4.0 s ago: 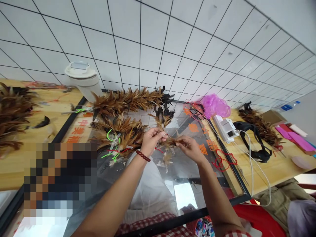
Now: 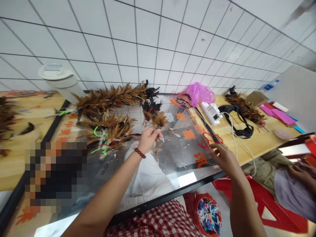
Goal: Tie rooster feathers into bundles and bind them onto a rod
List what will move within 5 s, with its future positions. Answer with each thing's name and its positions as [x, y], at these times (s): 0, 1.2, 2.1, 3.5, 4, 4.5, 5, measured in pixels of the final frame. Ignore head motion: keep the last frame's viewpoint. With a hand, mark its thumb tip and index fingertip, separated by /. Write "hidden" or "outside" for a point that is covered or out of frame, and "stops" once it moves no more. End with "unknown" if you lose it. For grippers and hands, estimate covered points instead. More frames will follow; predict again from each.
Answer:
small brown feather bundle: [159, 121] [145, 138] [151, 143] stops
thin wooden rod: [206, 128] [206, 128] [207, 129] [237, 142] [79, 150] [35, 148] [117, 156]
long red string: [212, 141] [212, 141] [212, 141] [212, 141] [212, 141] [212, 141] [211, 150]
left hand: [161, 129]/[160, 134] [134, 142]/[139, 135] [145, 152]/[153, 151] [164, 147]/[167, 142] [6, 92]/[35, 90] outside [98, 105]/[98, 101]
right hand: [207, 151]/[207, 148] [165, 142]/[160, 142] [182, 118]/[182, 115] [250, 174]/[245, 170] [146, 205]/[137, 203] [142, 155]/[136, 152] [216, 148]/[215, 147]

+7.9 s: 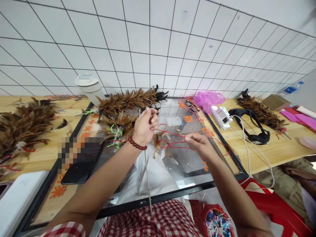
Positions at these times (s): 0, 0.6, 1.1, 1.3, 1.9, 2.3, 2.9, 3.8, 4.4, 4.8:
black feather bundle: [149, 114] [149, 114] [149, 114] [149, 114] [156, 105] [150, 96] [137, 100] [146, 102] [144, 105] [143, 104]
thin wooden rod: [147, 168] [147, 168] [147, 155] [125, 152] [150, 165] [155, 170] [155, 177] [160, 174] stops
long red string: [185, 142] [195, 149] [198, 147] stops
left hand: [150, 104]/[155, 112] [118, 102]/[121, 106] unknown
right hand: [185, 137]/[184, 141] [150, 163]/[157, 161] [154, 167]/[155, 170] [141, 161]/[143, 164] [157, 119]/[159, 122] [150, 115]/[155, 118] [146, 113]/[148, 115] [150, 119]/[153, 118] [159, 116]/[160, 112] [160, 122]/[152, 122]

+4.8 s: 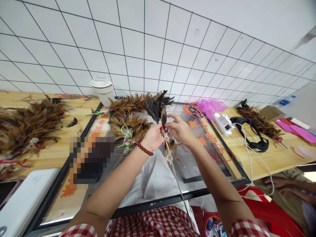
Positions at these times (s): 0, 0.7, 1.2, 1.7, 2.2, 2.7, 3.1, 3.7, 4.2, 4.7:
black feather bundle: [158, 110] [160, 111] [164, 108] [160, 109] [158, 109] [156, 108] [154, 109] [154, 108] [162, 108] [169, 108]
thin wooden rod: [176, 176] [178, 178] [182, 180] [177, 180] [176, 180] [176, 177] [178, 174] [182, 173] [177, 177] [180, 179]
left hand: [163, 123]/[167, 125] [169, 130]/[169, 128] [173, 130]/[173, 130] [170, 129]/[169, 130] [169, 127]/[166, 129] [171, 130]/[166, 128] [163, 124]/[163, 127] [164, 122]/[165, 125] [169, 127]/[170, 127] [169, 128]/[175, 128]
right hand: [172, 127]/[165, 127] [178, 122]/[174, 122] [162, 118]/[162, 126] [163, 110]/[163, 116] [170, 122]/[168, 124] [182, 119]/[182, 121] [183, 128]/[184, 131] [192, 127]/[192, 124] [177, 118]/[179, 120] [173, 122]/[179, 125]

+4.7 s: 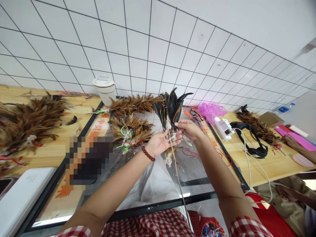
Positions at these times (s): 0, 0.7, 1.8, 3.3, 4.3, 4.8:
black feather bundle: [171, 111] [171, 111] [142, 115] [155, 113] [165, 109] [154, 108]
thin wooden rod: [179, 182] [181, 182] [183, 175] [172, 174] [178, 180] [178, 176]
left hand: [170, 130]/[176, 130] [176, 135]/[177, 137] [154, 120]/[153, 123] [164, 127]/[165, 126] [173, 130]/[171, 135] [162, 122]/[161, 126]
right hand: [174, 124]/[180, 127] [166, 127]/[169, 129] [172, 159]/[174, 168] [169, 146]/[170, 152] [157, 125]/[167, 126] [175, 122]/[176, 122]

